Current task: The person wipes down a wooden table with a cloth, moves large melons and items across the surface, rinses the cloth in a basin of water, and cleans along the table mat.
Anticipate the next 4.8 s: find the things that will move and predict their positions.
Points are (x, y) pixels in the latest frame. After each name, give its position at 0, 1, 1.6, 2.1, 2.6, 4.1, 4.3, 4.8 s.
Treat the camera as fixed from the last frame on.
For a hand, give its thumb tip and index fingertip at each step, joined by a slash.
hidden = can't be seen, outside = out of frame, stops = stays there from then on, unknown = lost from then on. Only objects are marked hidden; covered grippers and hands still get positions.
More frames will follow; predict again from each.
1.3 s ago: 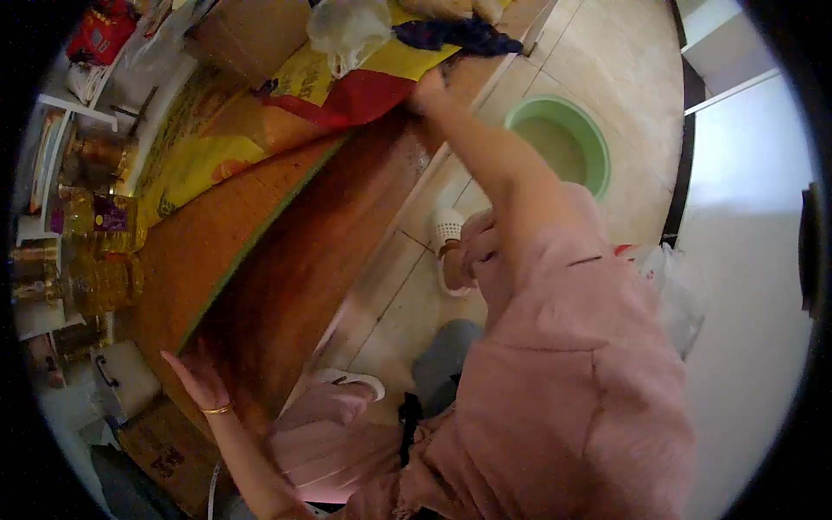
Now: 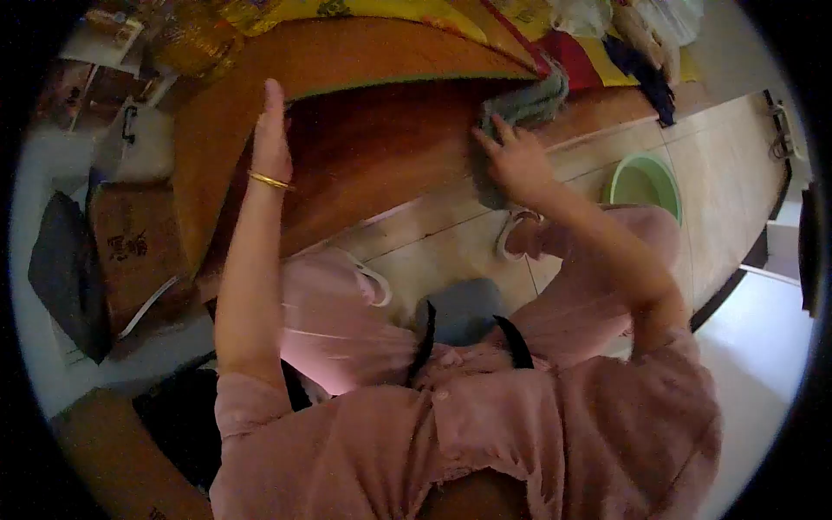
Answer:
gray-green cleaning cloth: (517, 114) (443, 142) hidden hidden hidden (530, 159) (538, 150) (610, 75)
brown bamboo mat with green trim: (312, 62) (218, 94) (211, 128) (197, 160) (176, 194) (276, 130) (281, 133) (269, 132)
left hand: (271, 87)/(287, 85) (313, 93)/(308, 140) (315, 130)/(318, 122) (242, 212)/(240, 211) (215, 210)/(218, 215) (230, 206)/(233, 201) (232, 202)/(237, 196) (251, 197)/(254, 197)
right hand: (500, 159)/(489, 123) (429, 91)/(434, 69) (408, 103)/(414, 85) (346, 111)/(347, 91) (230, 210)/(222, 194) (563, 136)/(539, 133) (572, 129)/(545, 123) (646, 61)/(626, 50)

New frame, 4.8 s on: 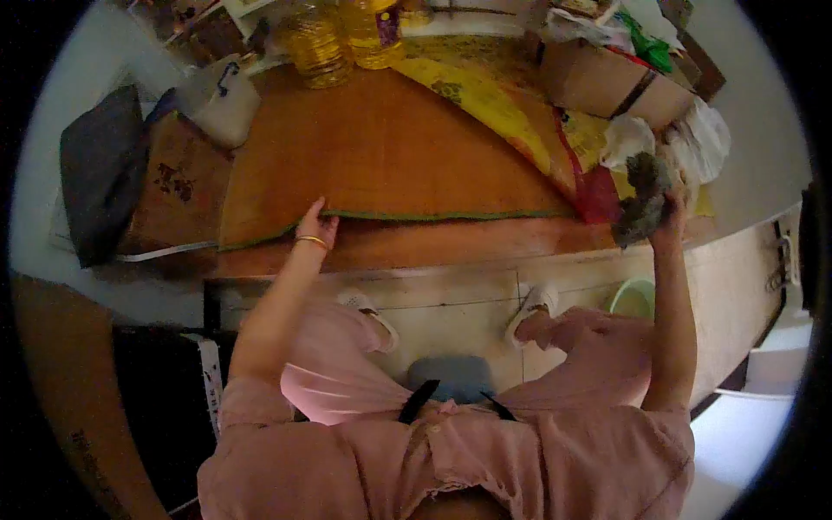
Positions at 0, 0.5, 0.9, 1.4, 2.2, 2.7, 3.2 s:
gray-green cleaning cloth: (642, 198) (619, 180) (610, 184) (614, 182) (694, 324) (615, 346) hidden
brown bamboo mat with green trim: (370, 153) (362, 152) (369, 148) (367, 153) (389, 151) (322, 166) (322, 166)
left hand: (323, 201)/(323, 203) (316, 196)/(320, 199) (319, 197)/(323, 202) (319, 205)/(324, 209) (313, 209)/(319, 211) (281, 225)/(288, 225) (361, 187)/(361, 180)
right hand: (670, 190)/(658, 180) (644, 172)/(630, 163) (638, 173)/(621, 157) (641, 170)/(628, 160) (714, 320)/(707, 309) (663, 318)/(653, 313) (559, 159)/(556, 146)

